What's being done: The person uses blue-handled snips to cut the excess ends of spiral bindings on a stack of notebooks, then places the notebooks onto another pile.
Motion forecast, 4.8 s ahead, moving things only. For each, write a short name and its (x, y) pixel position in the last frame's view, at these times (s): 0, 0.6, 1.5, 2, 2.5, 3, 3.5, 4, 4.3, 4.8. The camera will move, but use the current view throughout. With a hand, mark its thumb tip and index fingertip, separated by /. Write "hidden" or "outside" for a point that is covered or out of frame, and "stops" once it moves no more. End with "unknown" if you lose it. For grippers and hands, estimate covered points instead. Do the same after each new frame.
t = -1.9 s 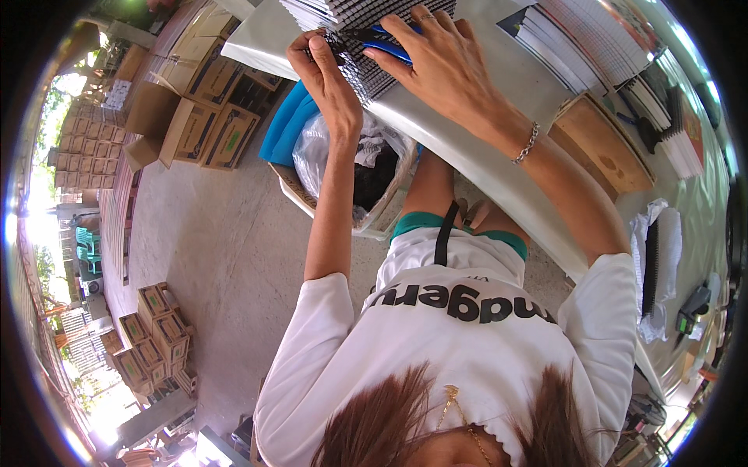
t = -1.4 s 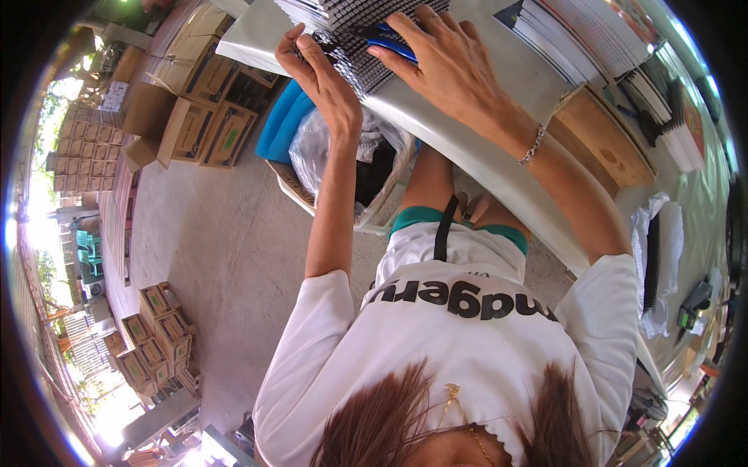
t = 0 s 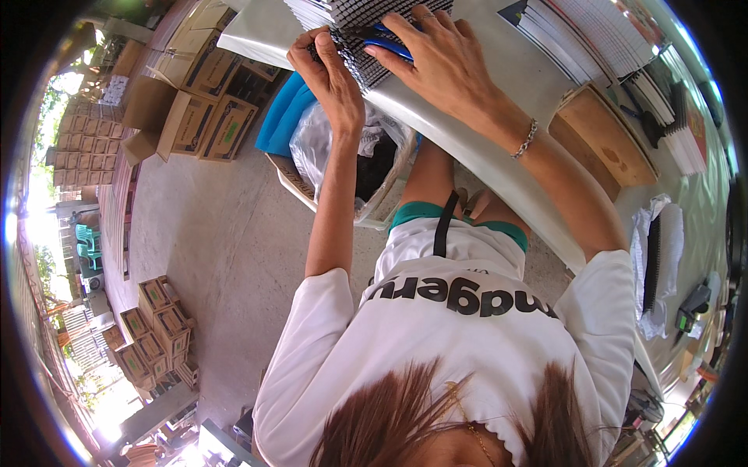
blue-handled snips: (383, 37) (384, 38) (389, 41) (389, 44) (393, 47) (387, 50) (397, 55) (393, 57) (396, 56) (398, 60)
bunch of black spiral binding offcuts: (316, 50) (316, 52) (324, 54) (325, 57) (322, 59) (330, 61) (322, 64) (328, 70) stops
left hand: (322, 38)/(324, 32) (327, 41)/(321, 36) (344, 44)/(332, 36) (342, 47)/(330, 40) (335, 48)/(328, 42) (351, 50)/(334, 39) (333, 55)/(327, 46) (344, 58)/(340, 49) (334, 59)/(336, 51) (335, 62)/(334, 55)
right hand: (378, 49)/(397, 16) (372, 49)/(388, 19) (383, 51)/(400, 20) (384, 52)/(399, 20) (381, 57)/(399, 40) (382, 57)/(399, 34) (390, 65)/(407, 39) (386, 66)/(405, 55) (391, 65)/(407, 41) (389, 67)/(405, 53)

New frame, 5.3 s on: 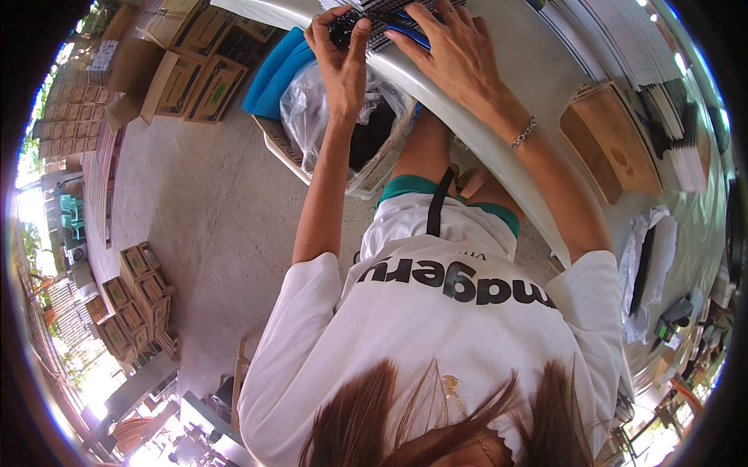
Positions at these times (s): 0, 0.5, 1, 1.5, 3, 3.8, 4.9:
blue-handled snips: (404, 26) (413, 31) (405, 31) (415, 35) (401, 41) (404, 42) (407, 51)
bunch of black spiral binding offcuts: (342, 29) (346, 34) (339, 57) hidden hidden hidden hidden
left hand: (367, 24)/(347, 12) (338, 23)/(337, 11) (333, 42)/(333, 36) (359, 45)/(341, 30) (369, 40)/(358, 29) (335, 54)/(327, 48) (332, 70)/(324, 63)
right hand: (398, 35)/(416, 11) (407, 41)/(424, 17) (389, 41)/(402, 17) (407, 48)/(422, 18) (388, 52)/(403, 28) (393, 55)/(410, 30) (396, 59)/(414, 38)

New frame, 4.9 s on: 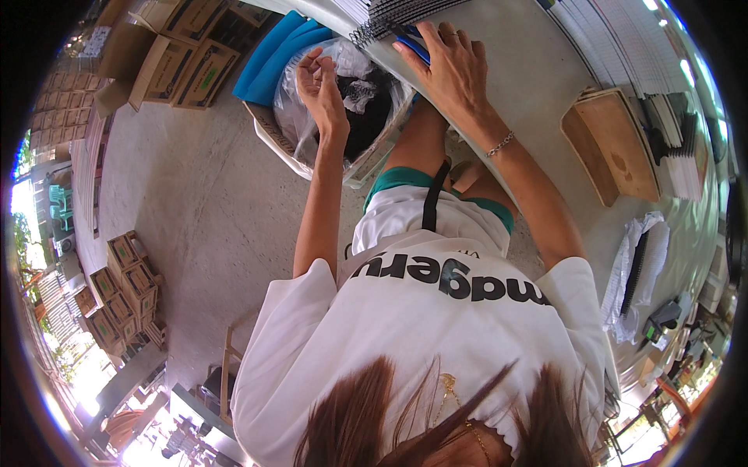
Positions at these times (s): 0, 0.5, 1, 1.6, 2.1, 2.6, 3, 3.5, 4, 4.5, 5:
left hand: (329, 57)/(321, 50) (334, 61)/(328, 54) (334, 61)/(329, 54) (333, 61)/(329, 55) (336, 62)/(331, 54) (339, 63)/(334, 54) (336, 63)/(334, 57) (339, 64)/(335, 58) stops
right hand: (398, 48)/(418, 28) (393, 47)/(411, 34) (396, 52)/(417, 32) (393, 52)/(411, 41) (390, 50)/(412, 34) (393, 54)/(415, 43) (395, 54)/(415, 36) (395, 53)/(414, 37) (388, 49)/(409, 48) (391, 53)/(412, 39) (394, 55)/(414, 44)

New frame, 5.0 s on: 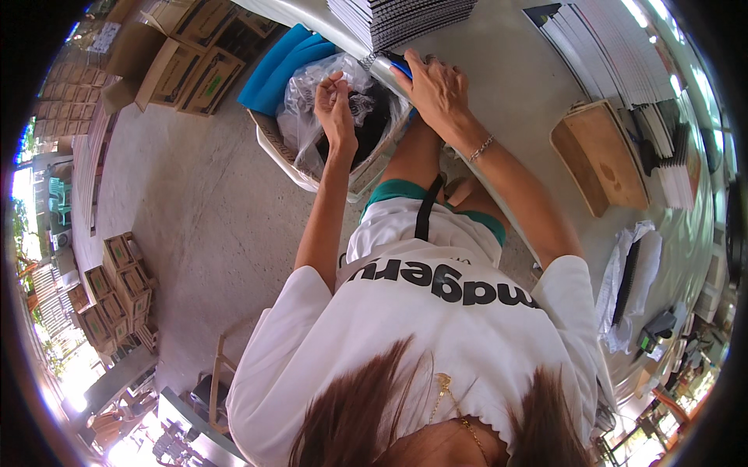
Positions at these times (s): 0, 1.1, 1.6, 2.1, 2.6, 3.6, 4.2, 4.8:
blue-handled snips: (400, 65) (401, 66) (399, 67) (395, 65) (396, 65) outside outside outside
left hand: (343, 80)/(341, 75) (372, 63)/(365, 57) stops

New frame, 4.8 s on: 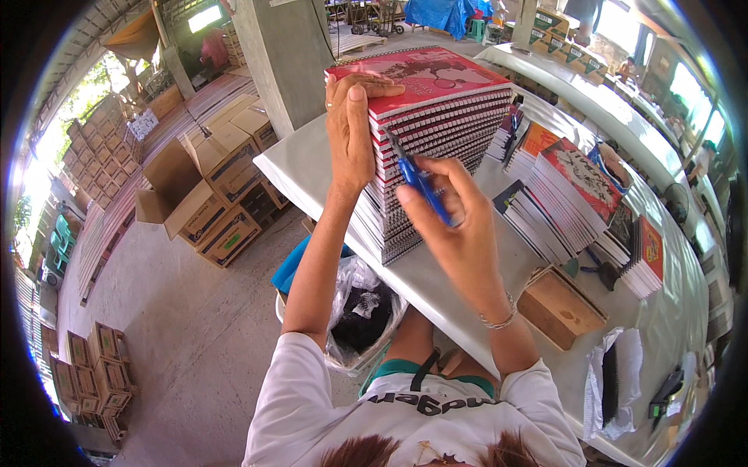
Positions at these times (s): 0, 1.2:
right hand: (408, 194)/(419, 165) (409, 194)/(437, 156)

